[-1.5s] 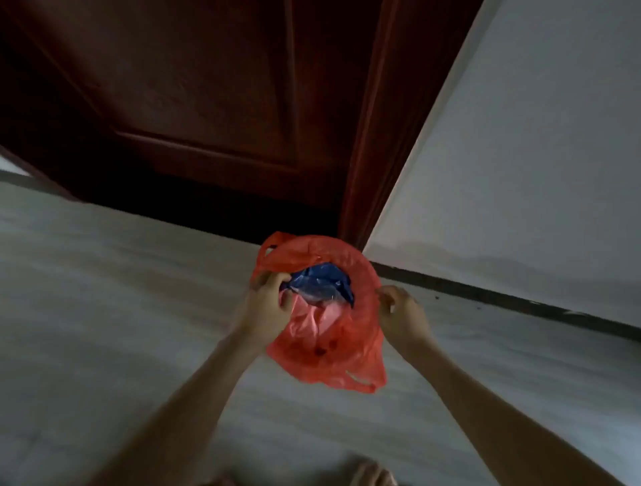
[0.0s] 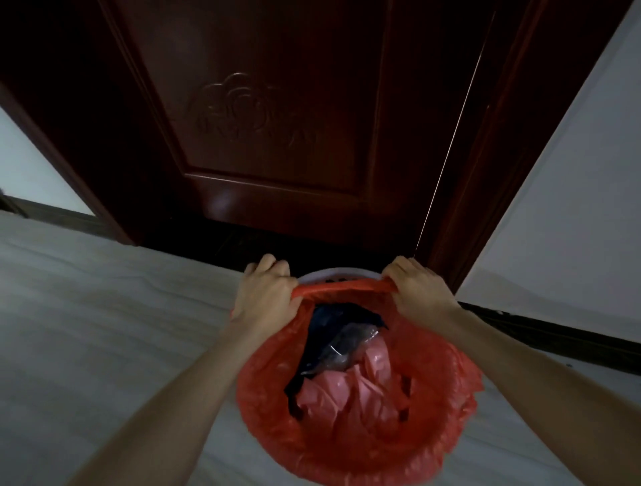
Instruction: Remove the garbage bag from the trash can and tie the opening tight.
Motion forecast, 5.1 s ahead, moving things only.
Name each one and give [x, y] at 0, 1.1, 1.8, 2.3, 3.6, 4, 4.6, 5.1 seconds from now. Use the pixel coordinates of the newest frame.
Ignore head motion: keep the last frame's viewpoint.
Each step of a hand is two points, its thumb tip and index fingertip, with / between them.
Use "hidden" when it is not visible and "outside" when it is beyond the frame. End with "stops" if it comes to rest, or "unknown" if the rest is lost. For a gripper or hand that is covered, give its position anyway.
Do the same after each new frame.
red plastic garbage bag: [356, 386] [365, 349] [346, 341] [338, 354] [340, 351] [328, 336] [322, 302] [335, 319]
left hand: [301, 290]/[289, 287] [316, 420]/[293, 310] [284, 355]/[278, 351] [314, 400]/[278, 336] [307, 329]/[332, 321] [308, 282]/[318, 263] [261, 298]/[243, 290] [259, 300]/[262, 280]
right hand: [390, 286]/[383, 275] [421, 372]/[439, 290] [437, 337]/[417, 317] [420, 401]/[404, 376] [366, 342]/[351, 333] [364, 334]/[365, 337] [370, 284]/[357, 282] [345, 273]/[359, 292]

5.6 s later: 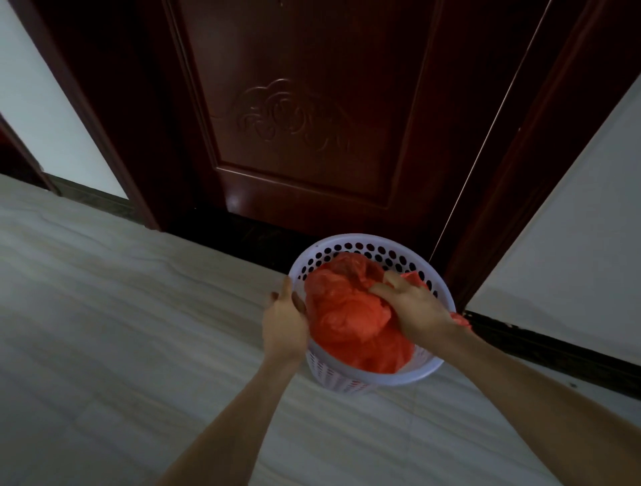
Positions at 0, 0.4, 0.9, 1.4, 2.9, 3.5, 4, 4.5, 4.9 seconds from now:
red plastic garbage bag: [356, 316] [383, 272] [184, 188] [164, 394] [206, 371] [203, 324] [206, 337] [212, 345] [218, 343]
left hand: [292, 293]/[287, 272] [285, 279]/[286, 284] [74, 164]/[19, 101] [67, 298]/[77, 271] [177, 315]/[177, 302] [141, 315]/[157, 291] [122, 277]/[139, 275] [167, 328]/[160, 289] [175, 303]/[186, 308]
right hand: [381, 304]/[360, 282] [419, 221]/[407, 213] [217, 124]/[205, 122] [173, 318]/[178, 269] [221, 305]/[224, 289] [235, 250]/[238, 233] [236, 258]/[238, 264] [227, 296]/[244, 259] [247, 274]/[247, 272]

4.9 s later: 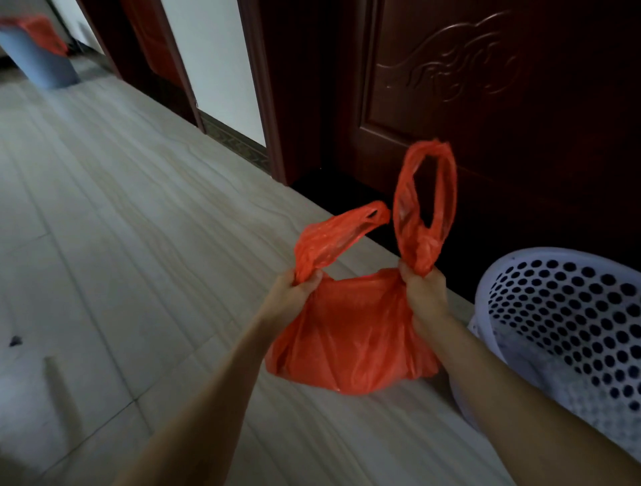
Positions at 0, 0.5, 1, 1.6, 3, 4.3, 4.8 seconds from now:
red plastic garbage bag: [353, 331] [359, 351] [357, 351] [364, 345] [360, 363] [370, 368] [375, 373]
left hand: [319, 273]/[325, 281] [320, 268]/[314, 279] [327, 272]/[331, 265] [330, 271]/[342, 281] [357, 311]/[359, 296] [357, 316]/[352, 291] [364, 299]/[383, 294]
right hand: [400, 261]/[397, 259] [396, 273]/[384, 274] [385, 267]/[383, 275] [393, 285]/[385, 287] [364, 289]/[365, 284] [372, 318]/[376, 316] [373, 314]/[358, 309]

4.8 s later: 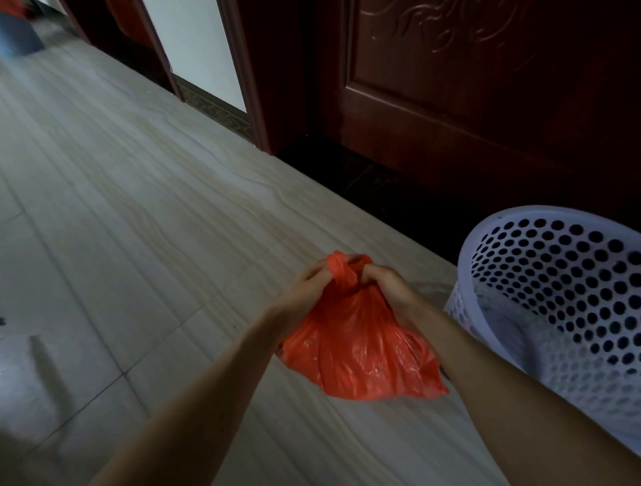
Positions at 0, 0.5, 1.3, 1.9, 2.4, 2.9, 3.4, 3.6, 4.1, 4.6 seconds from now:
red plastic garbage bag: [358, 339] [351, 328] [341, 321] [315, 327] [319, 316] [323, 322] [321, 318] [320, 328] [326, 321] [315, 358]
left hand: [345, 266]/[365, 260] [320, 255]/[330, 250] [278, 271]/[263, 292] [193, 289]/[192, 301] [277, 270]/[273, 266] [281, 284]/[267, 269] [302, 255]/[313, 252] [291, 264]/[295, 260] [313, 268]/[297, 267] [304, 277]/[312, 273]
right hand: [356, 281]/[340, 276] [352, 268]/[343, 270] [367, 258]/[359, 259] [368, 267]/[349, 267] [360, 279]/[361, 245] [355, 263]/[361, 251] [359, 285]/[360, 266] [353, 281]/[350, 265] [370, 237]/[360, 236] [357, 240]/[351, 242]

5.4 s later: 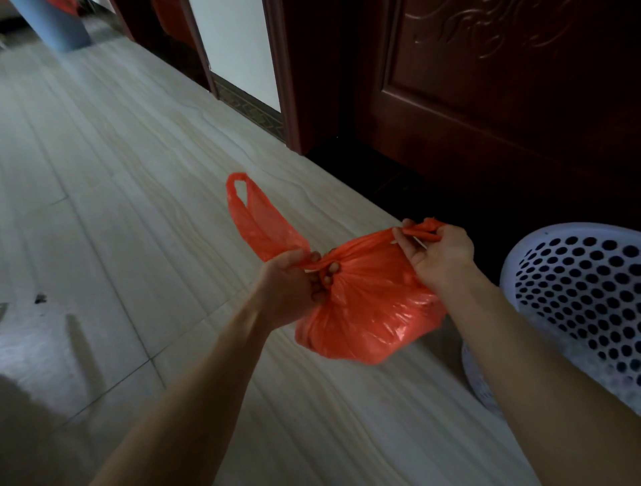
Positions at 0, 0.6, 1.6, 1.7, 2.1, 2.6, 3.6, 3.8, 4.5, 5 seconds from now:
red plastic garbage bag: [369, 299] [337, 282] [330, 332] [332, 332] [349, 309] [356, 326] [356, 334] [352, 334] [348, 340] [354, 332]
left hand: [311, 253]/[320, 260] [315, 245]/[317, 250] [317, 281]/[322, 268] [309, 289]/[318, 270] [336, 301]/[332, 280] [336, 264]/[341, 272] [342, 295]/[345, 283] [314, 302]/[328, 291] [327, 290]/[332, 288] [318, 312]/[334, 287]
right hand: [427, 228]/[422, 220] [394, 292]/[380, 292] [365, 290]/[356, 287] [367, 293]/[358, 290] [390, 217]/[358, 259] [386, 269]/[371, 260] [372, 295]/[363, 285] [372, 290]/[360, 292] [362, 306]/[347, 291] [342, 278]/[334, 297]

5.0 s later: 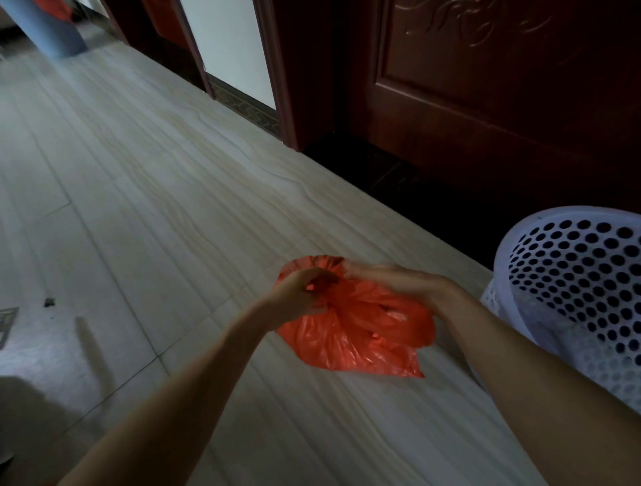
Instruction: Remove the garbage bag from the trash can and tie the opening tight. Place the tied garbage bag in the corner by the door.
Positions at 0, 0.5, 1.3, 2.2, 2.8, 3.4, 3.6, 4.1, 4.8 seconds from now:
red plastic garbage bag: [353, 323] [349, 317] [346, 318] [294, 290] hidden outside outside outside outside
left hand: [317, 305]/[333, 280] [335, 292]/[342, 269] [330, 287]/[322, 285] [183, 275]/[176, 241] unknown
right hand: [338, 269]/[333, 289] [371, 289]/[353, 281] [390, 288]/[373, 273] [298, 266]/[287, 269] unknown

